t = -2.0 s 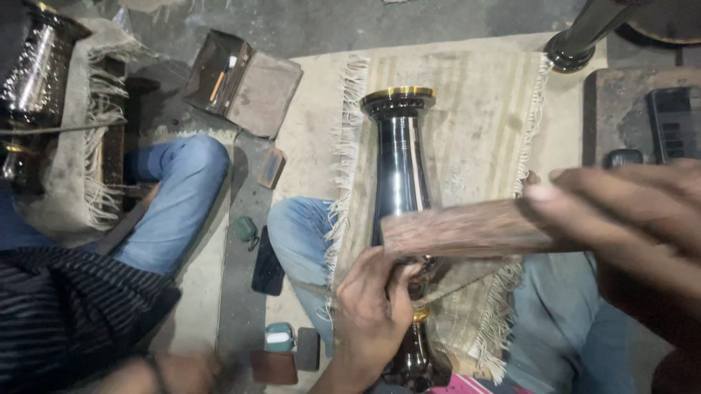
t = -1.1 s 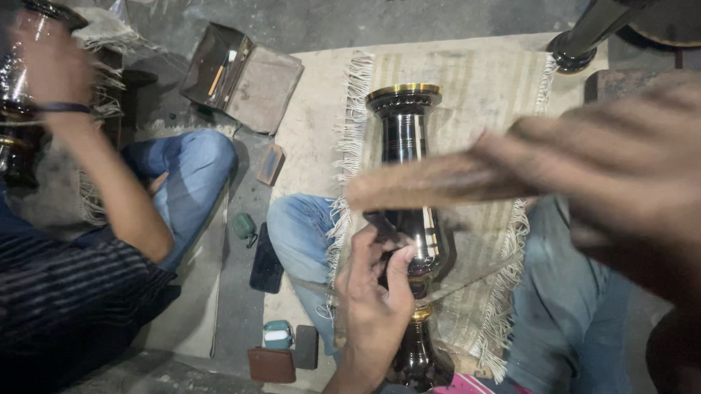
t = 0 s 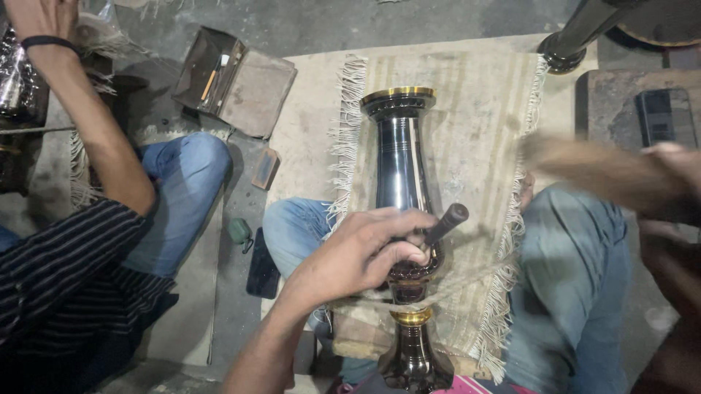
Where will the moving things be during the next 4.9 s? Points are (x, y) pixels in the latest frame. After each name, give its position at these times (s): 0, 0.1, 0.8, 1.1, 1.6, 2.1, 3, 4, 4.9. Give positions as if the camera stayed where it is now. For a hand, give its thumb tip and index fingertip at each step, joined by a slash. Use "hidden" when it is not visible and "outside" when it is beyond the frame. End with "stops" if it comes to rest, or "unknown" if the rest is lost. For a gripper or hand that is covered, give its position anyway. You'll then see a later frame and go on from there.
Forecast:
wooden mallet stick: (619, 177) (670, 169) (533, 182) (532, 129) (478, 213) (426, 163) (564, 167) (464, 197) (395, 189)
dark metal chisel: (442, 227) (446, 229) (434, 224) (407, 246) (390, 238) (374, 231) (432, 225) (406, 241) (380, 239)
left hand: (420, 253)/(432, 222) (419, 254)/(434, 222) (410, 249)/(422, 224) (406, 256)/(402, 236) (398, 261)/(386, 246) (399, 251)/(383, 232) (413, 252)/(424, 226) (404, 253)/(404, 237) (393, 247)/(382, 236)
right hand: (622, 212)/(646, 148) (607, 204)/(630, 153) (551, 217)/(516, 114) (574, 198)/(553, 143) (555, 241)/(508, 182) (501, 168)/(435, 99) (604, 201)/(615, 138) (543, 202)/(503, 157) (452, 179)/(377, 134)

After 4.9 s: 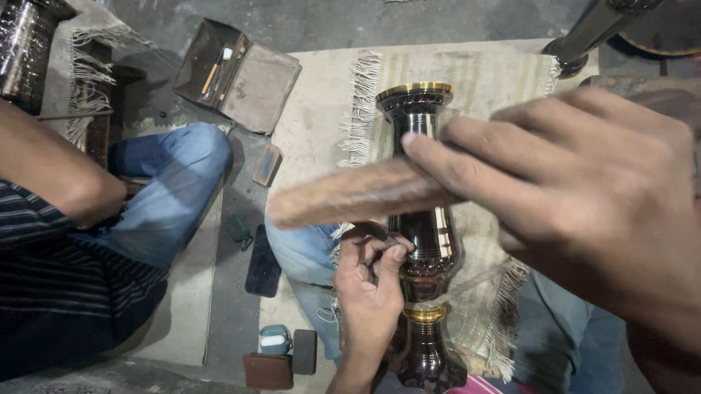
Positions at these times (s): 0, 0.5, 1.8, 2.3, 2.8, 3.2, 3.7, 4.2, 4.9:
wooden mallet stick: (416, 184) (416, 149) (473, 160) (404, 183) (453, 202) (431, 225) (448, 334) (420, 332) (508, 187)
dark metal chisel: (386, 238) (391, 227) (402, 230) (385, 245) (388, 246) (366, 270) (344, 295) (331, 295) (395, 227)
left hand: (399, 245)/(387, 234) (405, 250)/(403, 236) (400, 254)/(402, 244) (399, 255)/(396, 249) (404, 257)/(396, 252) (397, 261)/(395, 253) (369, 293)/(350, 282) (363, 313)/(352, 291) (410, 250)/(396, 228)
right hand: (473, 175)/(402, 127) (507, 161)/(453, 139) (532, 178)/(477, 123) (500, 205)/(430, 171) (536, 246)/(458, 166) (523, 229)/(488, 184) (465, 363)/(450, 321) (426, 380)/(433, 322) (471, 224)/(485, 194)

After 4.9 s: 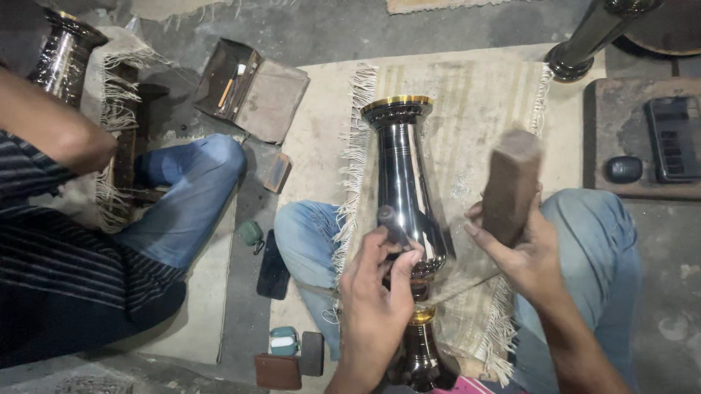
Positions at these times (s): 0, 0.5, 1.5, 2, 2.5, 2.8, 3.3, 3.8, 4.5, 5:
wooden mallet stick: (510, 192) (458, 154) (558, 185) (569, 177) (559, 188) (568, 165) (540, 189) (450, 198) (454, 218) (447, 161)
dark metal chisel: (395, 231) (391, 229) (427, 214) (440, 223) (443, 224) (442, 225) (433, 228) (399, 246) (395, 236) (392, 229)
left hand: (410, 253)/(396, 232) (405, 252)/(389, 234) (415, 247)/(416, 219) (423, 249)/(427, 225) (423, 251)/(431, 226) (425, 249)/(433, 226) (413, 250)/(420, 228) (401, 262)/(398, 250) (397, 261)/(386, 246) (405, 255)/(393, 232)
right hand: (474, 228)/(487, 198) (530, 188)/(488, 117) (612, 237)/(602, 163) (584, 240)/(597, 163) (576, 226)/(577, 149) (571, 222)/(595, 152) (597, 222)/(554, 160) (536, 251)/(495, 167) (547, 244)/(490, 189) (538, 173)/(485, 132)

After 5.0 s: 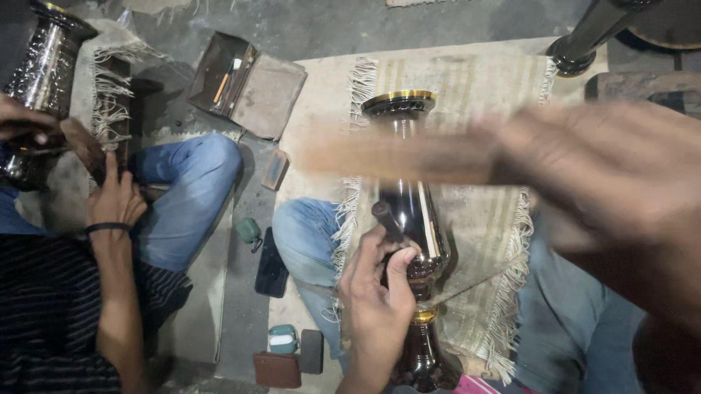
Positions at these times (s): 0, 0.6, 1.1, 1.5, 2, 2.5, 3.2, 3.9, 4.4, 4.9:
wooden mallet stick: (449, 159) (582, 182) (542, 199) (509, 214) (522, 214) (569, 230) (679, 280) (698, 262) (674, 251) (488, 223)
dark metal chisel: (392, 227) (447, 230) (404, 225) (399, 249) (356, 243) (451, 245) (469, 274) (464, 252) (456, 263) (412, 278)
left hand: (405, 253)/(393, 230) (424, 252)/(434, 227) (409, 250)/(412, 227) (406, 254)/(403, 238) (386, 250)/(380, 238) (429, 264)/(440, 232) (425, 275)/(454, 253) (432, 265)/(457, 238) (431, 271)/(450, 247) (403, 266)/(411, 245)
right hand: (543, 170)/(489, 128) (614, 228)/(635, 153) (605, 234)/(577, 172) (574, 244)/(549, 173) (575, 249)/(562, 169) (545, 249)/(575, 219) (612, 292)/(626, 215) (621, 255)/(693, 209) (587, 297)/(572, 212) (570, 233)/(525, 188)

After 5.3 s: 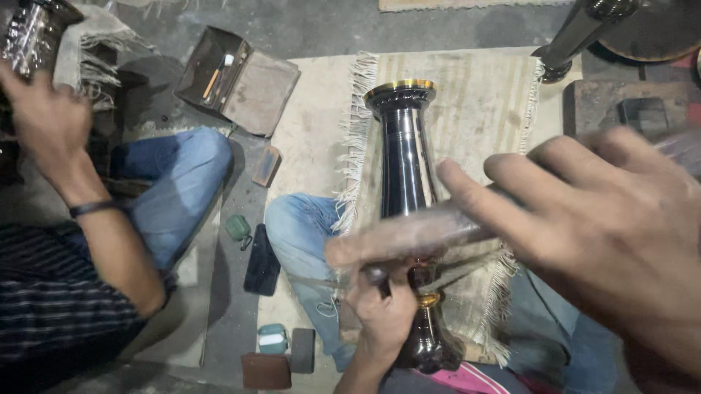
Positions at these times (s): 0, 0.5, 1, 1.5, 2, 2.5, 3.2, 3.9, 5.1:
wooden mallet stick: (482, 213) (568, 238) (421, 322) (448, 302) (597, 232) (556, 273) (569, 275) (626, 261) (585, 251)
dark metal chisel: (380, 281) (342, 300) (331, 283) (348, 262) (469, 225) (476, 237) (479, 239) (475, 243) (469, 239)
glossy black vase with gold rim: (410, 208) (410, 208) (415, 218) (423, 211) stops
left hand: (397, 261)/(389, 257) (372, 300)/(357, 288) (365, 299)/(350, 279) (374, 274)/(363, 257) (449, 245)/(459, 220) (421, 256)/(462, 230) (432, 250)/(465, 226) (422, 256)/(459, 235) (428, 256)/(460, 228)
right hand: (510, 211)/(466, 162) (486, 246)/(499, 226) (436, 361)/(431, 315) (467, 339)/(465, 303) (534, 277)/(549, 264) (549, 306)/(567, 276) (536, 310)/(564, 278) (563, 281)/(588, 236) (593, 275)/(612, 212)

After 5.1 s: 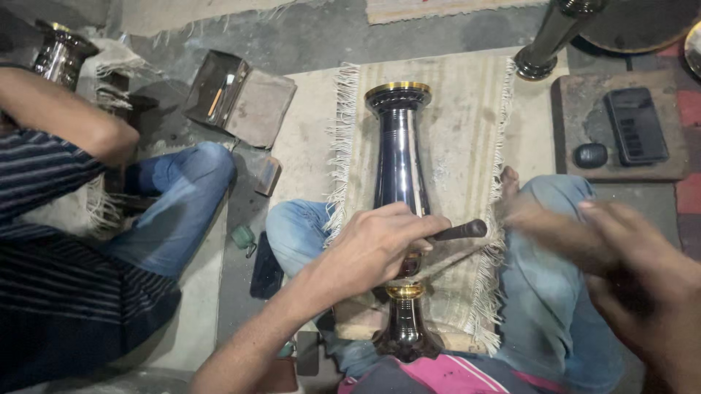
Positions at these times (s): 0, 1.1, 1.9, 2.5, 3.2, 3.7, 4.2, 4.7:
wooden mallet stick: (570, 239) (655, 251) (509, 198) (583, 215) (613, 265) (622, 212) (633, 186) (466, 203)
dark metal chisel: (456, 232) (452, 239) (404, 235) (432, 234) (455, 258) (445, 239) (425, 235) (394, 237)
left hand: (418, 251)/(446, 222) (418, 250)/(443, 228) (402, 248)/(401, 235) (406, 250)/(423, 222) (408, 261)/(443, 238) (418, 250)/(439, 227) (407, 246)/(421, 222) (397, 253)/(401, 241)
right hand: (580, 262)/(591, 199) (586, 269)/(606, 245) (564, 230)/(515, 175) (586, 232)/(595, 201) (580, 263)/(603, 226) (607, 232)/(651, 180) (599, 251)/(541, 189) (532, 228)/(468, 179)

